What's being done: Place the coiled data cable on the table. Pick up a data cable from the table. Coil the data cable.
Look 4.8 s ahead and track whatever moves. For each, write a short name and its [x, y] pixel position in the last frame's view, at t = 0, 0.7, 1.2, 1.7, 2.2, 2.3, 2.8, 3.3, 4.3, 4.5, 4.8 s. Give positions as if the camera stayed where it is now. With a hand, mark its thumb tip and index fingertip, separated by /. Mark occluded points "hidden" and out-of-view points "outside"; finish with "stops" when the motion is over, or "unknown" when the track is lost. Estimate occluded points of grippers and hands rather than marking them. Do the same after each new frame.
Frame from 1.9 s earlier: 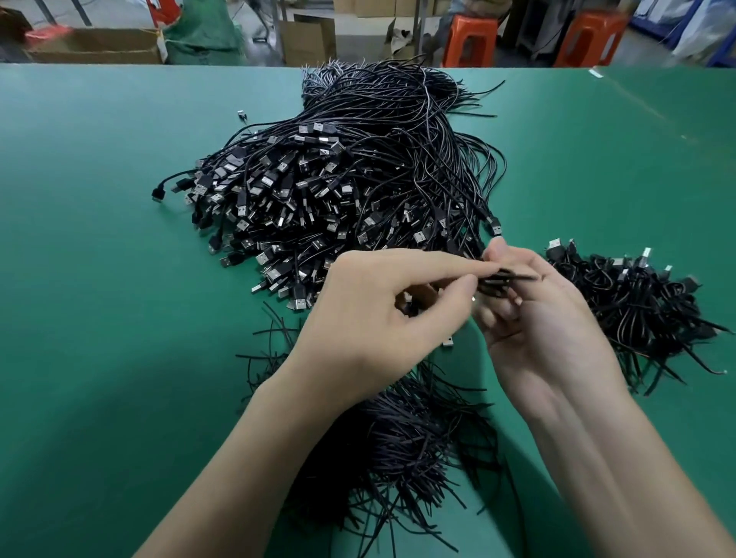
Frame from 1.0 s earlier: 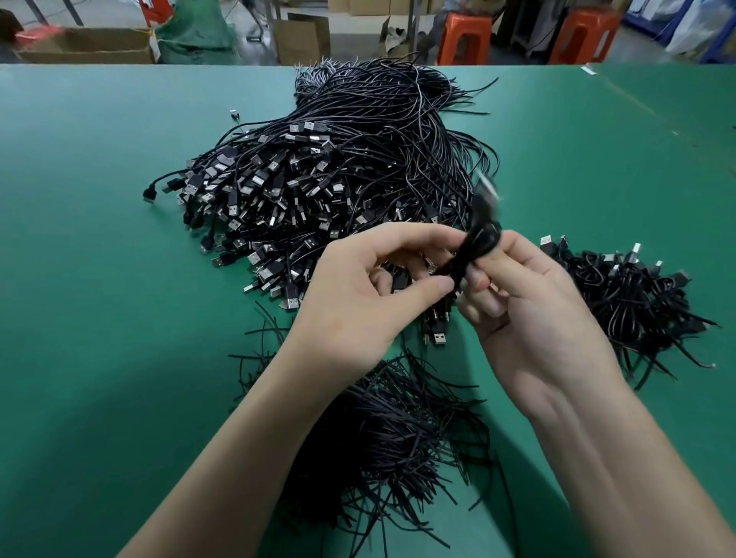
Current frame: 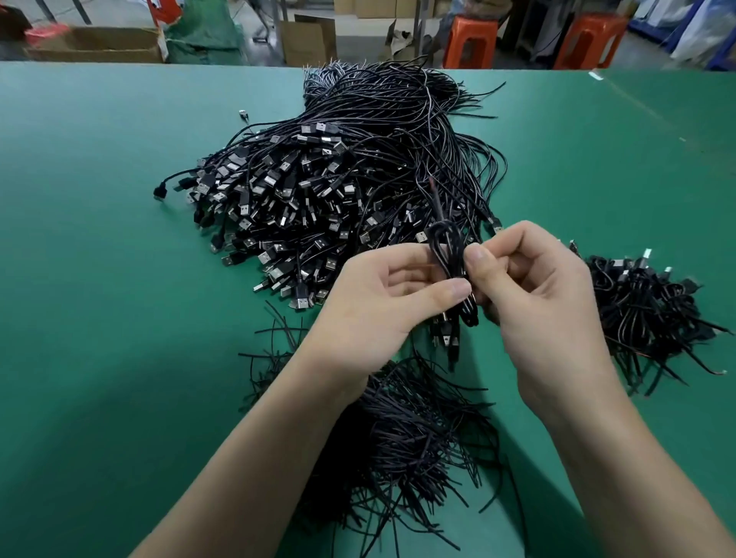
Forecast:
black USB data cable: [458, 274] [489, 286] [586, 264] hidden hidden hidden hidden hidden hidden hidden hidden
black USB data cable: hidden hidden hidden [396, 173] [459, 262] [441, 227] [436, 260] [577, 214] [498, 223] [455, 290] [510, 235]
left hand: [460, 291]/[463, 261] [436, 275]/[462, 261] [356, 158]/[355, 145] [387, 178]/[392, 175] [451, 286]/[455, 293] [406, 230]/[435, 229] [406, 197]/[439, 207] [501, 265]/[472, 324] [438, 273]/[431, 293] [430, 227]/[411, 243] [439, 262]/[468, 284]
right hand: [468, 248]/[478, 275] [478, 247]/[460, 250] [576, 251]/[585, 246] [513, 198]/[472, 243] [436, 202]/[407, 196] [441, 199]/[415, 196] [441, 272]/[493, 388] [615, 95]/[541, 72] [473, 228]/[434, 247] [457, 232]/[398, 322] [513, 190]/[465, 205]

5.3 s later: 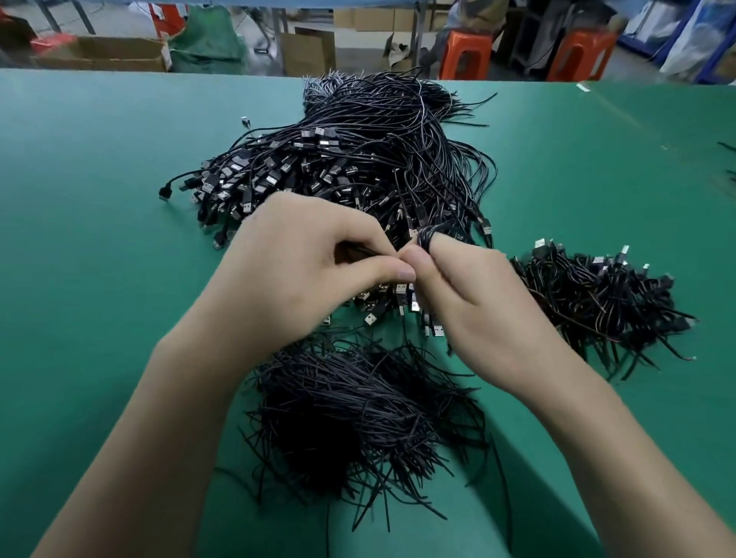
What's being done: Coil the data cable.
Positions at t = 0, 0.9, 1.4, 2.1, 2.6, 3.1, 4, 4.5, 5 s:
black USB data cable: [425, 242] [414, 306] [425, 291] [388, 270] [401, 271] [406, 290] [435, 259] [417, 255] [420, 254]
left hand: [418, 267]/[404, 276] [400, 254]/[394, 267] [392, 241]/[389, 264] [368, 223]/[362, 253] [401, 222]/[399, 210] [415, 286]/[383, 308] [424, 249]/[448, 279] [387, 230]/[410, 261] [404, 227]/[412, 261]
right hand: [409, 245]/[425, 290] [395, 281]/[384, 305] [400, 263]/[397, 277] [351, 293]/[380, 307] [391, 276]/[420, 295] [397, 299]/[423, 305] [438, 203]/[416, 250] [403, 207]/[414, 261] [412, 235]/[412, 267]

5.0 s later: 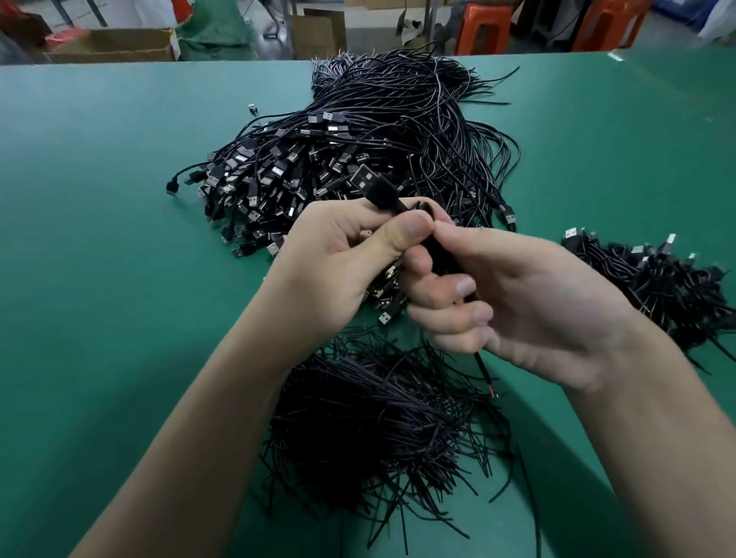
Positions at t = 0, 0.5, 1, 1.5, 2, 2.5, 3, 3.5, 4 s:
black USB data cable: [439, 253] [424, 232] [445, 203] [463, 200] [438, 206] [454, 209] [458, 222] [439, 231] [430, 203]
black twist tie: hidden hidden hidden hidden [423, 229] [436, 230] [457, 254] [450, 234] [446, 215]
left hand: [421, 222]/[430, 260] [401, 205]/[423, 212] [436, 245]/[439, 274] [410, 348]/[382, 350] [412, 235]/[430, 236] [418, 236]/[447, 211] [451, 232]/[464, 242] [433, 239]/[443, 247] [424, 202]/[431, 243]
right hand: [430, 232]/[430, 269] [409, 231]/[412, 276] [438, 209]/[460, 259] [457, 205]/[467, 264] [435, 217]/[455, 277] [463, 209]/[483, 271] [466, 220]/[491, 282] [444, 258]/[467, 287] [431, 229]/[450, 275]

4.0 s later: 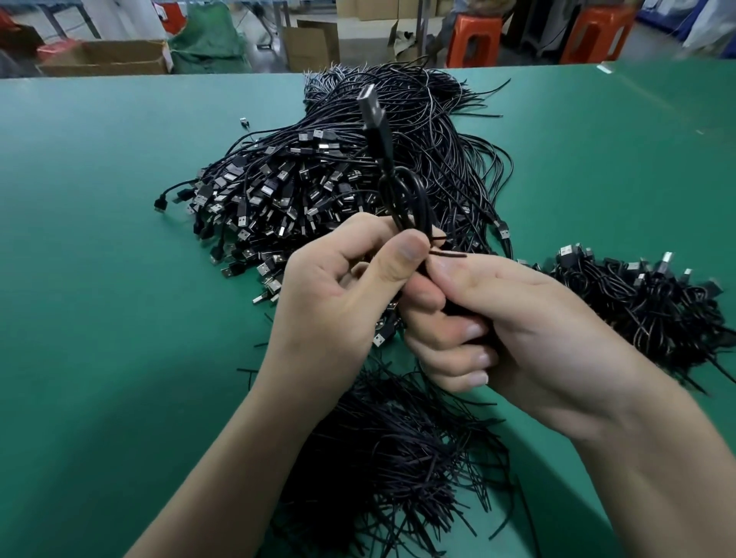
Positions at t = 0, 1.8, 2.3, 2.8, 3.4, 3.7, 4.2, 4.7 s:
black USB data cable: [422, 236] [413, 274] [437, 271] [437, 258] [440, 259] [441, 269] [434, 264] [428, 251]
black twist tie: [439, 249] [422, 261] hidden hidden [442, 258] [439, 257] [434, 254] hidden
right hand: [423, 262]/[444, 313] [425, 250]/[444, 274] [450, 231]/[467, 257] [441, 246]/[458, 260] [449, 237]/[466, 263] [440, 251]/[444, 257] [439, 226]/[459, 258] [435, 242]/[451, 270]

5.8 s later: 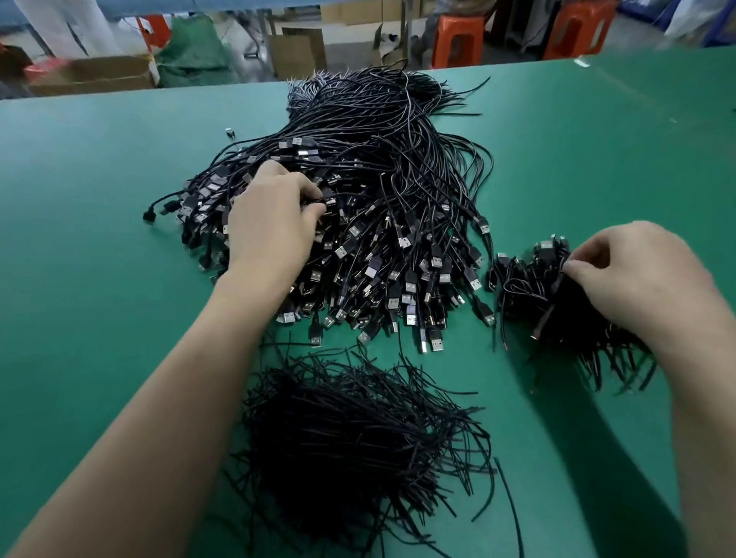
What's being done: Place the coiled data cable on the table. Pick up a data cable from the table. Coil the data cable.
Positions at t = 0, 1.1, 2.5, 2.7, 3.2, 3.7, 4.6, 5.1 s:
black USB data cable: [323, 201] [442, 295] [517, 228] [453, 219] [496, 237] [407, 294] [372, 278] [399, 252]
left hand: [321, 203]/[318, 196] [382, 264]/[416, 252] [441, 282]/[455, 304] [411, 248]/[397, 276] [433, 286]/[451, 300] [395, 255]/[381, 264] [368, 223]/[361, 249] [379, 211]/[389, 247]
right hand: [569, 268]/[568, 279] [368, 244]/[402, 304] [545, 136]/[486, 155] [437, 219]/[422, 277] [512, 158]/[453, 177] [407, 255]/[364, 334] [380, 262]/[357, 296] [380, 250]/[385, 307]

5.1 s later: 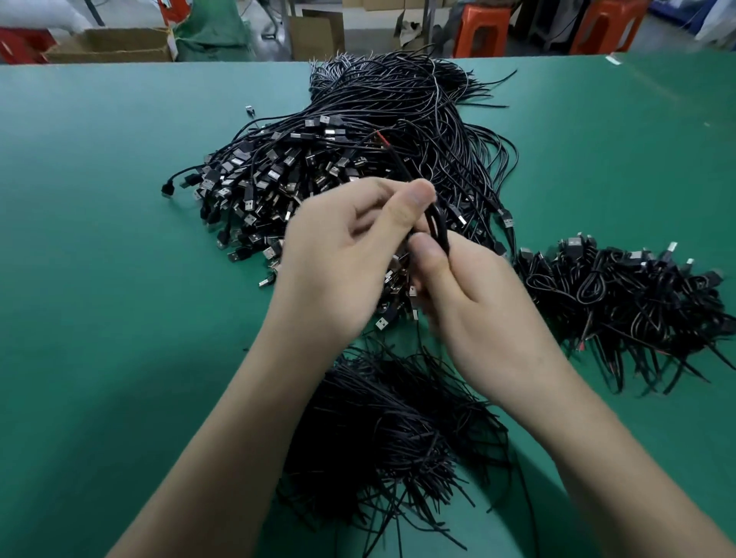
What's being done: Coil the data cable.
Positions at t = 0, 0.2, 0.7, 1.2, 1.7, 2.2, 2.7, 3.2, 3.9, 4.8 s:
black USB data cable: [436, 234] [427, 221] [418, 231] [422, 252] [423, 215] [438, 241] [487, 233] [482, 213] [484, 222] [440, 228]
black twist tie: hidden hidden hidden hidden hidden hidden hidden hidden [398, 256] [423, 240]
left hand: [419, 189]/[423, 229] [460, 209]/[436, 244] [407, 202]/[431, 213] [414, 239]/[441, 253] [394, 218]/[400, 271] [435, 235]/[444, 286] [420, 383]/[417, 388] [419, 413]/[402, 403] [390, 258]/[398, 267] [418, 256]/[435, 253]
right hand: [417, 230]/[419, 289] [436, 236]/[419, 239] [429, 241]/[417, 277] [417, 261]/[404, 257] [476, 217]/[463, 188] [439, 225]/[402, 239] [484, 212]/[464, 245] [469, 218]/[466, 255] [468, 213]/[468, 248] [440, 225]/[431, 283]

